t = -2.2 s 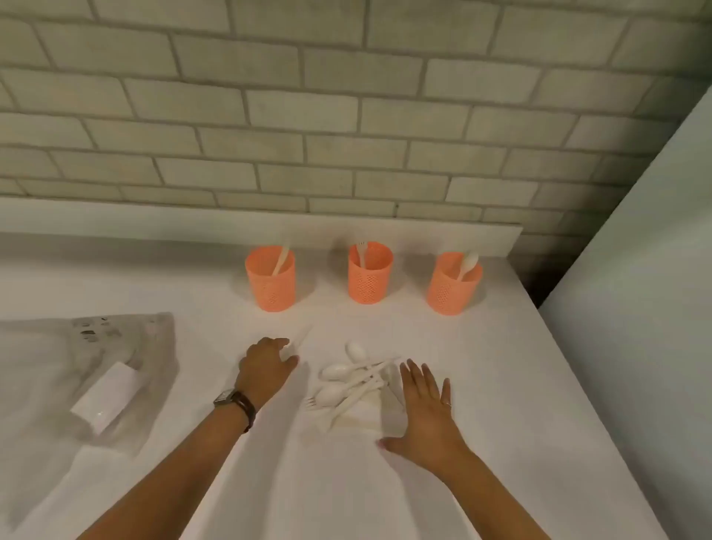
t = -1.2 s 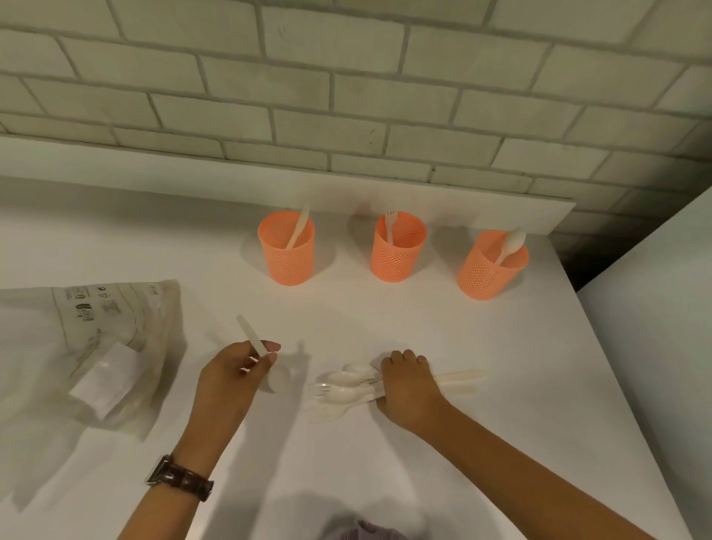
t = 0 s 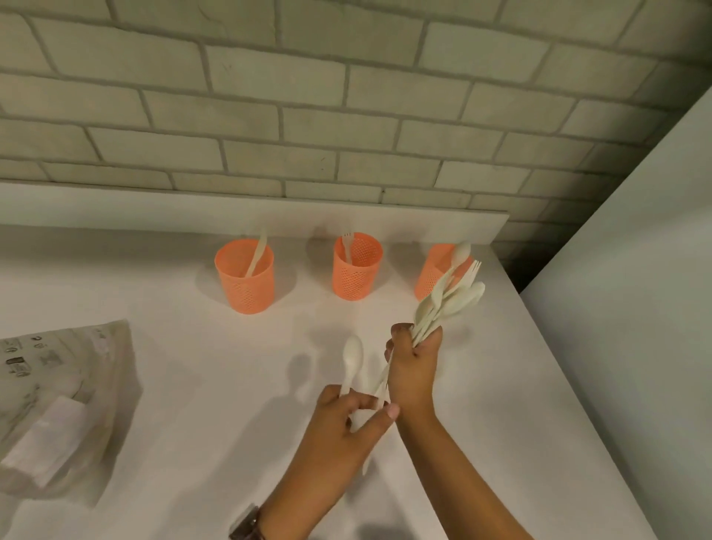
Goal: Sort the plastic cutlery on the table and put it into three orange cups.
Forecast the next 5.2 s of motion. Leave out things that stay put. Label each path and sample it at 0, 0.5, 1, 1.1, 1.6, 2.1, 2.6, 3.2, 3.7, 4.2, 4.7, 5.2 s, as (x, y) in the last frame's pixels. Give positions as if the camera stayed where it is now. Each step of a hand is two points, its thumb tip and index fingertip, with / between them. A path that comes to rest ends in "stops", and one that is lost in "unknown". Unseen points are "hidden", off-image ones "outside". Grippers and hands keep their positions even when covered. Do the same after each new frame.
white plastic spoon: (348, 379) (327, 330) (324, 345) (319, 344) (325, 343) (303, 300) (182, 195) (230, 218) (430, 229) hidden hidden hidden
bunch of white plastic cutlery: (432, 317) (441, 356) (397, 384) (394, 375) (424, 358) (408, 357) (425, 351) (432, 356) (495, 362) (520, 365) (422, 331) (385, 312)
white plastic knife: (380, 392) (313, 329) (309, 344) (304, 343) (311, 356) (304, 330) (223, 209) (254, 258) (254, 258) (254, 258) hidden hidden
white plastic knife: hidden hidden hidden hidden (403, 344) (387, 344) (406, 342) (414, 344) (474, 345) (496, 345) (396, 326) (223, 204)
left hand: (393, 400)/(389, 402) (322, 364)/(327, 324) (311, 366)/(329, 357) (305, 360)/(327, 353) (308, 356)/(334, 352) (306, 336)/(308, 334) (224, 207)/(220, 211) (235, 226)/(252, 233) (434, 234)/(430, 229) (464, 259)/(441, 237) (392, 349)/(395, 351) (229, 217)/(226, 215)
right hand: (400, 330)/(406, 329) (413, 369)/(416, 369) (414, 389)/(420, 376) (415, 387)/(422, 382) (385, 362)/(383, 384) (375, 360)/(382, 381) (395, 361)/(396, 376) (402, 361)/(406, 379) (461, 361)/(461, 375) (484, 358)/(484, 377) (401, 331)/(371, 376) (356, 308)/(353, 340)

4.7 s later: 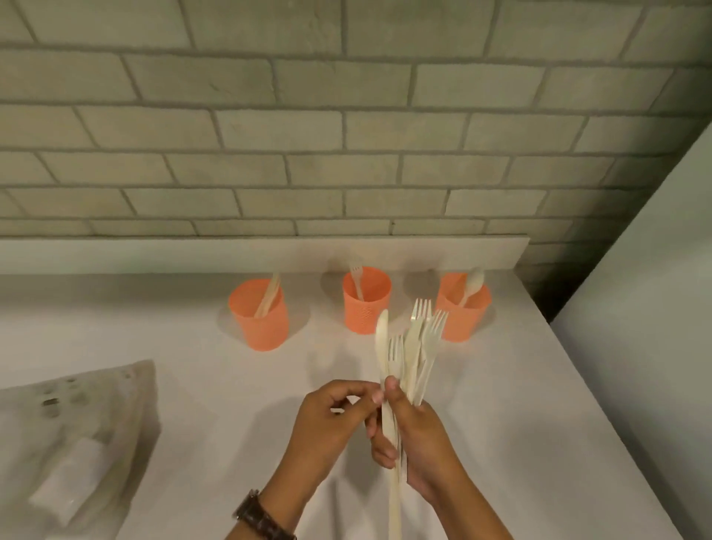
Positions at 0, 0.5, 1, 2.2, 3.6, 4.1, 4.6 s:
bunch of white plastic cutlery: (409, 373) (372, 353) (392, 301) (371, 345) (413, 335) (354, 336) (369, 338)
white plastic knife: (384, 367) (212, 255) (247, 297) (247, 297) (247, 297) (247, 297) hidden
white plastic fork: hidden hidden (374, 300) (346, 293) (361, 281) stops
pair of white plastic knives: hidden hidden hidden hidden (379, 323) (320, 341) (222, 259)
white plastic fork: hidden hidden hidden hidden (409, 312) (335, 327) (351, 335)
left hand: (380, 393)/(383, 395) (219, 267)/(216, 266) (243, 338)/(260, 334) (342, 326)/(332, 314) (406, 348)/(396, 347) (330, 351)/(332, 368) (229, 260)/(232, 275)
right hand: (386, 374)/(359, 422) (343, 350)/(340, 383) (356, 293)/(345, 320) (334, 367)/(340, 375) (370, 367)/(368, 364) (317, 357)/(314, 383) (346, 360)/(344, 390)

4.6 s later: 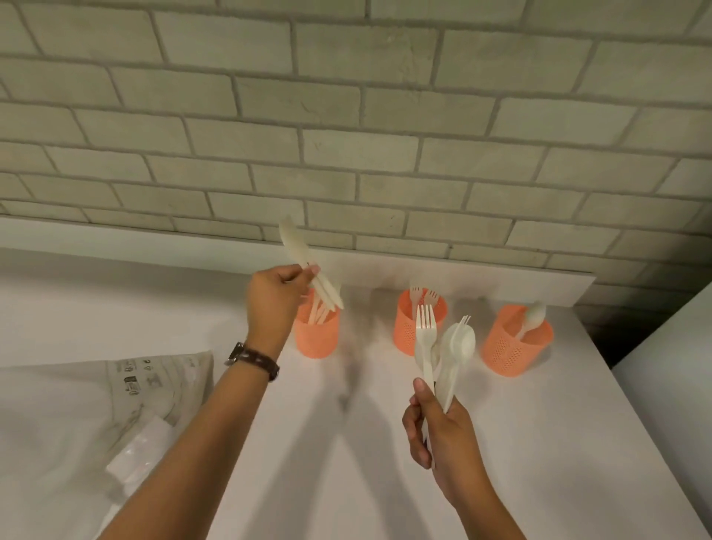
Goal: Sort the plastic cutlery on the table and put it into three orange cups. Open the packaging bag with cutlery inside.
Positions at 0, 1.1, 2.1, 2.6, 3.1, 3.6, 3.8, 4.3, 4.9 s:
bunch of white plastic cutlery: (443, 362) (479, 362) (490, 346) (506, 359) (549, 377) (559, 293) (535, 316) (523, 328) hidden
pair of white plastic knives: (310, 265) (312, 300) (312, 300) (312, 300) (312, 300) (312, 300) (312, 300) hidden hidden
white plastic fork: (426, 356) (423, 312) (436, 301) hidden hidden hidden hidden hidden hidden
white plastic fork: hidden hidden (471, 349) (419, 310) (426, 304) (433, 298) (433, 298) hidden hidden
left hand: (315, 267)/(317, 282) (422, 315)/(425, 317) (480, 368)/(471, 364) (418, 309)/(425, 314) (426, 300)/(415, 296) (442, 325)/(454, 318) (429, 341)/(442, 337) (212, 405)/(224, 399) outside
right hand: (417, 380)/(413, 409) (446, 374)/(431, 397) (463, 370)/(461, 384) (489, 370)/(465, 379) (519, 394)/(502, 402) (544, 296)/(546, 310) (526, 321)/(531, 326) (371, 383)/(371, 385) (157, 430)/(148, 442)

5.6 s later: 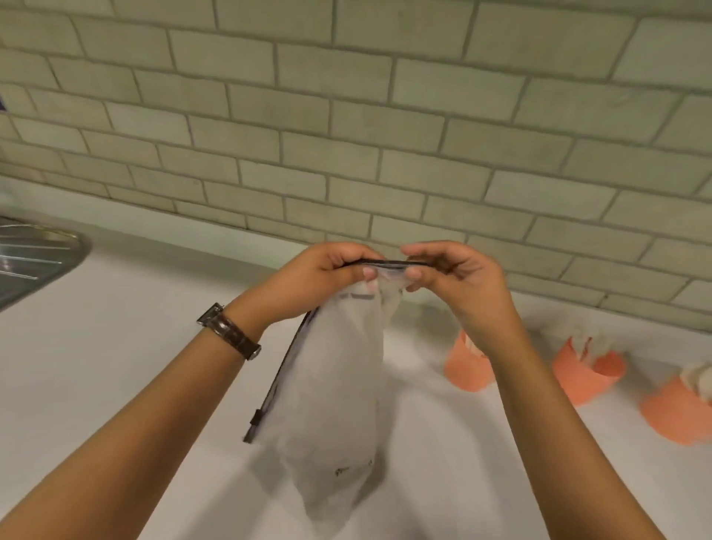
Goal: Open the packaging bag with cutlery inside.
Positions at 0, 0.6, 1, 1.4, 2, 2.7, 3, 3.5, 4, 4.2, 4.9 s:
translucent zip bag: (334, 390) (406, 373) (399, 385) (383, 371) (396, 404) (396, 429) (393, 427) (366, 403) (380, 451) (373, 460) (375, 454)
left hand: (374, 271)/(387, 279) (329, 314)/(326, 304) (363, 304)/(369, 300) (307, 284)/(312, 288) (342, 365)/(326, 378) (317, 376)/(345, 368) (334, 408)/(332, 384) (286, 399)/(296, 369) (339, 415)/(366, 422) (352, 448)/(383, 459) (335, 458)/(316, 390)
right hand: (404, 272)/(407, 253) (522, 317)/(527, 312) (348, 291)/(348, 288) (475, 310)/(471, 315) (495, 371)/(497, 369) (499, 401)/(451, 396) (486, 434)/(495, 426) (536, 399)/(525, 398) (431, 418)/(447, 419) (430, 432)/(418, 443) (455, 443)/(462, 428)

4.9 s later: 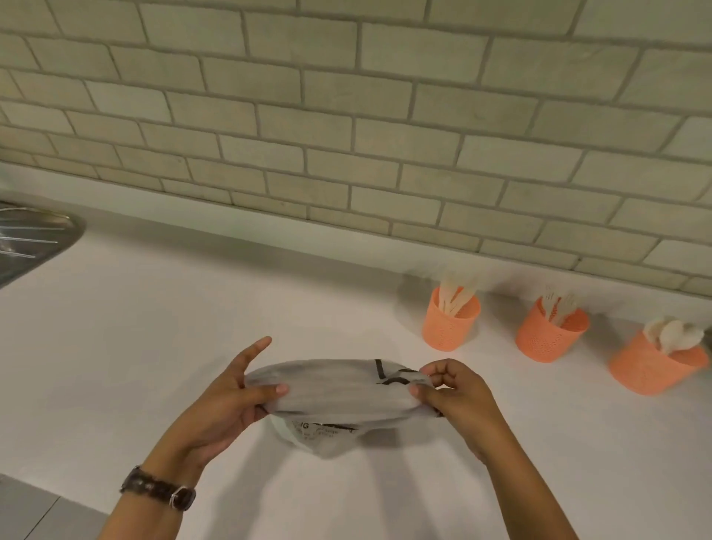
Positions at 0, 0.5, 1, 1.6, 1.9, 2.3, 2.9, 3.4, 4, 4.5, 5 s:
translucent zip bag: (339, 401) (333, 406) (339, 399) (343, 396) (346, 401) (339, 403) (343, 398) (351, 363) (354, 384) (356, 385) (350, 384)
left hand: (291, 395)/(282, 343) (257, 425)/(268, 408) (286, 374)/(305, 369) (303, 381)/(296, 372) (293, 364)/(293, 379) (295, 394)/(297, 384) (275, 389)/(308, 388) (301, 391)/(309, 308) (325, 406)/(325, 330) (323, 400)/(324, 326) (312, 382)/(312, 320)
right hand: (410, 388)/(418, 375) (401, 402)/(396, 397) (395, 373)/(385, 369) (388, 382)/(383, 382) (402, 373)/(397, 379) (387, 393)/(371, 387) (399, 401)/(398, 384) (394, 397)/(389, 314) (376, 382)/(360, 348) (362, 382)/(366, 371) (358, 382)/(355, 369)

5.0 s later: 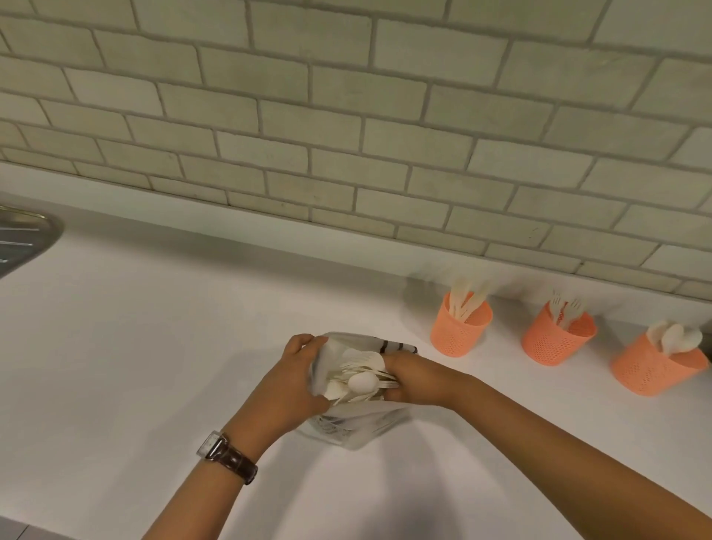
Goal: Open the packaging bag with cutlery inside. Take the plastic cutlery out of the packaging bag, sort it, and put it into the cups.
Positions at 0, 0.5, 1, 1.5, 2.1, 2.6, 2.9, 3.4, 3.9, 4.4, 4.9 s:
translucent zip bag: (358, 392) (349, 388) (351, 381) (310, 384) stops
large bunch of white plastic cutlery: (362, 381) (391, 320) (462, 326) (651, 406) outside outside outside (691, 381) (669, 372) (688, 376) (711, 387)
white plastic fork: hidden (373, 293) (423, 293) (588, 370) (680, 324) (598, 321) hidden hidden hidden hidden hidden
white plastic knife: hidden hidden hidden hidden hidden outside outside (691, 375) (502, 286) (539, 306) (539, 306)
white plastic fork: hidden hidden hidden hidden hidden hidden (707, 375) (650, 373) (632, 370) (655, 373) (667, 374)
left hand: (333, 399)/(330, 332) (310, 389)/(315, 333) (329, 371)/(325, 335) (556, 404)/(573, 399) (677, 330)/(676, 327) (606, 316)/(569, 301) (708, 398)/(708, 396) (638, 381)/(645, 379) (486, 289)/(474, 292) (666, 382)/(671, 386) (670, 376)/(659, 367)
right hand: (377, 394)/(372, 380) (377, 343)/(372, 329) (440, 330)/(434, 315) (615, 409)/(600, 400) outside outside (711, 397)/(697, 390) (654, 387)/(640, 372) (635, 382)/(626, 379) (657, 378)/(637, 379) (676, 388)/(649, 390)

